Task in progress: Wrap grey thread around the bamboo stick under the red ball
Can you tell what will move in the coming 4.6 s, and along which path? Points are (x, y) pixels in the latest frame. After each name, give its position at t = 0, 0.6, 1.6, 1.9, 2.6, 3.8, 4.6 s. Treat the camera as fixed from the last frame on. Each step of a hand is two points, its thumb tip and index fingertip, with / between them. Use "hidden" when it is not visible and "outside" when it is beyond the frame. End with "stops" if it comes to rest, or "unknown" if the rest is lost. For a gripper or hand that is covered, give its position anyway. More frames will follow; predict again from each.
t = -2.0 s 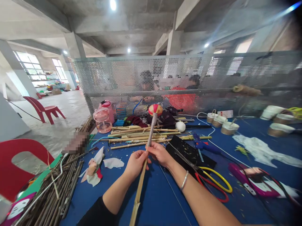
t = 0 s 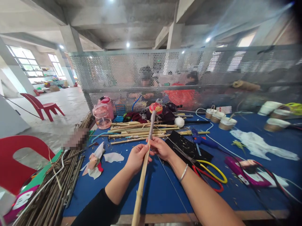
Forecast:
left hand: (149, 144)/(149, 150) (151, 148)/(150, 151) (149, 148)/(146, 152) (150, 147)/(147, 152) (147, 145)/(148, 136) (148, 141)/(146, 149) (143, 139)/(144, 140)
right hand: (148, 141)/(147, 143) (147, 142)/(149, 144) (146, 143)/(149, 145) (147, 142)/(148, 143) (145, 147)/(143, 145) (140, 154)/(141, 151) (142, 152)/(140, 149)

